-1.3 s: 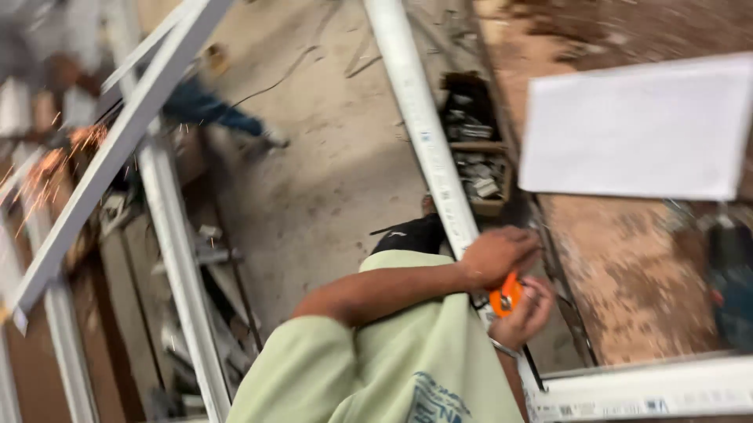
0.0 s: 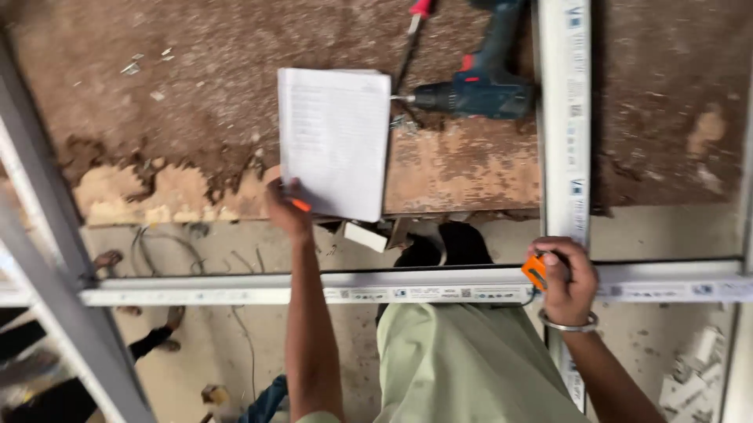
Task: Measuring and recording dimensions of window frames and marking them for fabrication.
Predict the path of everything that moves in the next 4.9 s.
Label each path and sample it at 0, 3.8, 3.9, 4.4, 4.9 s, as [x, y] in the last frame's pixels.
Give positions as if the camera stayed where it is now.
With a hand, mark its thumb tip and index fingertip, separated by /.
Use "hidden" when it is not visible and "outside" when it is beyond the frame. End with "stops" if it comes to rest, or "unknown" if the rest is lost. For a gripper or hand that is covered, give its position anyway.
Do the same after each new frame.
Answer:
orange tape measure: [538, 271] hidden hidden [445, 171] [428, 186]
pen with orange cap: [294, 201] [226, 192] [226, 189] [218, 194] [208, 214]
white lined notebook: [334, 143] [264, 106] stops
left hand: [294, 180]/[284, 181] [207, 167]/[211, 170] [207, 166]/[212, 169] [198, 167]/[202, 168] [192, 183]/[195, 172]
right hand: [548, 254]/[543, 248] [360, 82]/[360, 88] [357, 86]/[357, 92] [385, 75]/[384, 78] [441, 168]/[440, 167]

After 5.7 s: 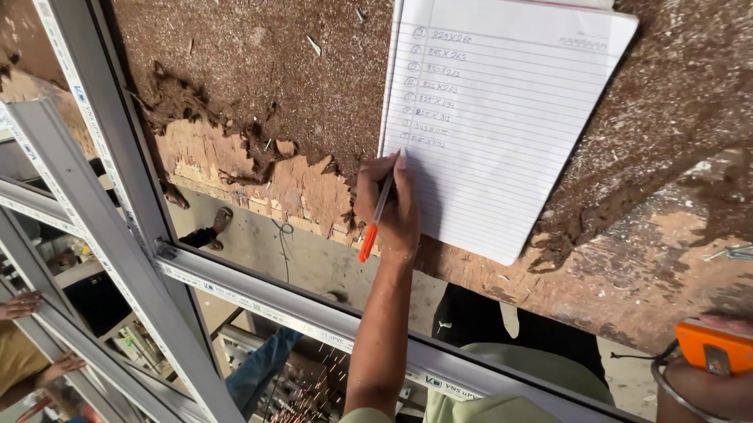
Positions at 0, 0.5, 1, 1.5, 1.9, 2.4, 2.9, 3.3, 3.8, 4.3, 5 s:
orange tape measure: [715, 349] [712, 365] [709, 382] [706, 399] outside outside outside outside outside outside outside
pen with orange cap: [378, 211] [386, 212] [374, 214] [426, 278] outside outside outside outside outside outside outside
left hand: [397, 160]/[394, 162] [403, 157]/[399, 161] [396, 162]/[394, 165] [447, 233]/[450, 211] outside outside outside outside outside outside outside

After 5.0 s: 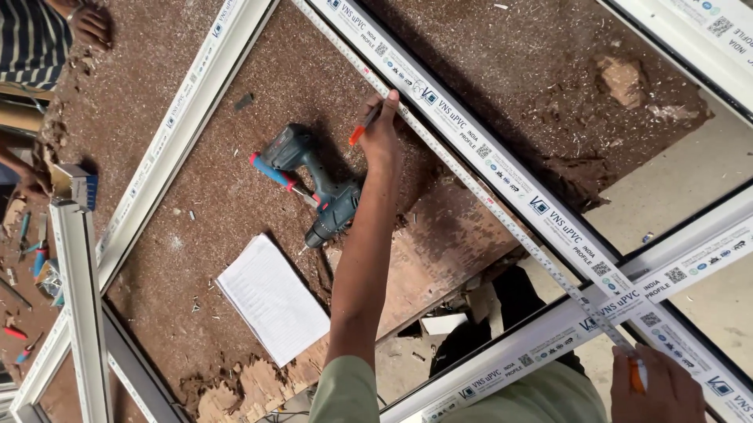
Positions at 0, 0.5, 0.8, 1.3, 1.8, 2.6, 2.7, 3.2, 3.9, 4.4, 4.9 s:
orange tape measure: [637, 375] [642, 373] [643, 372] [644, 371] [642, 365] [648, 361] [647, 361] [631, 371] [625, 375] stops
pen with orange cap: [365, 123] [371, 126] [367, 126] [369, 125] [353, 117] [356, 121] [353, 123] [341, 128] [340, 128] stops
left hand: [393, 93]/[392, 94] [400, 94]/[399, 97] [396, 94]/[396, 97] [398, 94]/[394, 97] [383, 84]/[379, 93] [387, 85]/[388, 80] [387, 86]/[386, 80] [381, 91]/[373, 84] [377, 94]/[378, 84] [378, 95]/[377, 86] [371, 92]/[375, 84]
right hand: [625, 360]/[645, 361] [630, 359]/[645, 361] [630, 356]/[646, 358] [627, 351]/[645, 355] [649, 335]/[669, 343] [667, 328]/[683, 334] [669, 329]/[685, 336] [657, 335]/[674, 343] [650, 338]/[668, 342] stops

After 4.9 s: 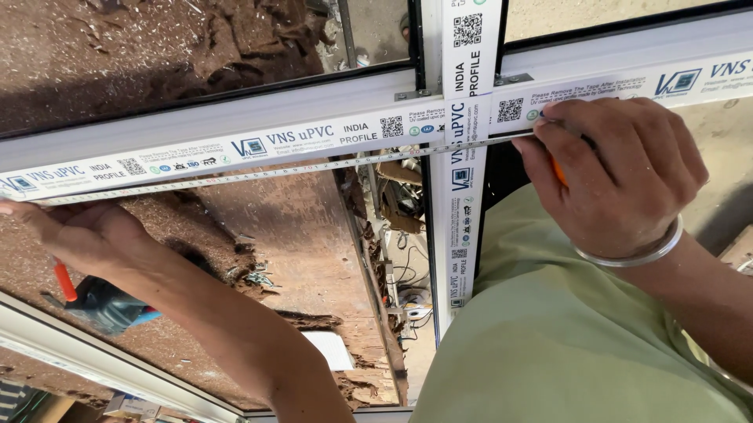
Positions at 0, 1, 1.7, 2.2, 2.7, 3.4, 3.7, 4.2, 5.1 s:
orange tape measure: [561, 168] [565, 168] [558, 127] [558, 157] [547, 144] [555, 162] stops
pen with orange cap: [62, 273] [70, 276] [53, 255] [59, 272] [75, 252] [71, 266] [75, 277] stops
left hand: [13, 216]/[24, 182] [17, 214]/[31, 179] outside/[8, 188] [16, 210]/[4, 183] [17, 209]/[29, 193] [13, 221]/[30, 206] [21, 221]/[19, 182] [39, 225]/[12, 200] [23, 223]/[20, 196]

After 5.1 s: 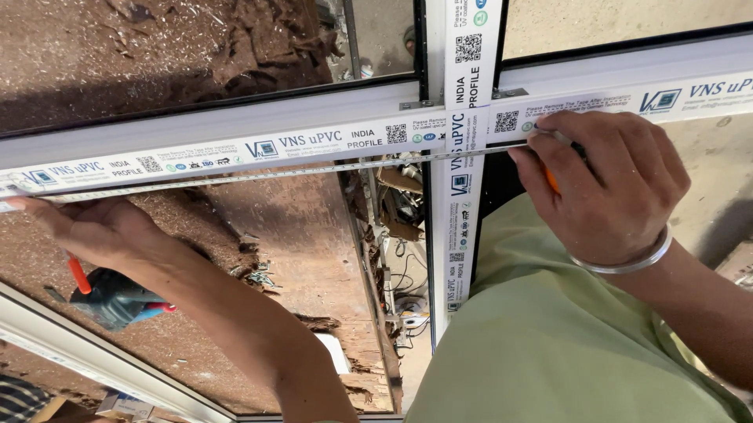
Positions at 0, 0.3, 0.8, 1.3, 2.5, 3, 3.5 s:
orange tape measure: [554, 175] [555, 174] [555, 175] [556, 175] [446, 347] [365, 373] [297, 365]
pen with orange cap: [77, 268] [78, 268] [77, 270] [79, 269] [292, 361] outside [324, 375]
left hand: [32, 215]/[30, 189] [37, 209]/[36, 183] [119, 206]/[117, 185] [89, 193]/[91, 171] [281, 345]/[276, 335] outside/[329, 415] [300, 368]/[299, 369]
right hand: [519, 144]/[541, 140] [520, 144]/[542, 139] [520, 143]/[541, 140] [517, 144]/[539, 139] [453, 303]/[436, 267] [351, 370]/[327, 358] [296, 368]/[287, 360]

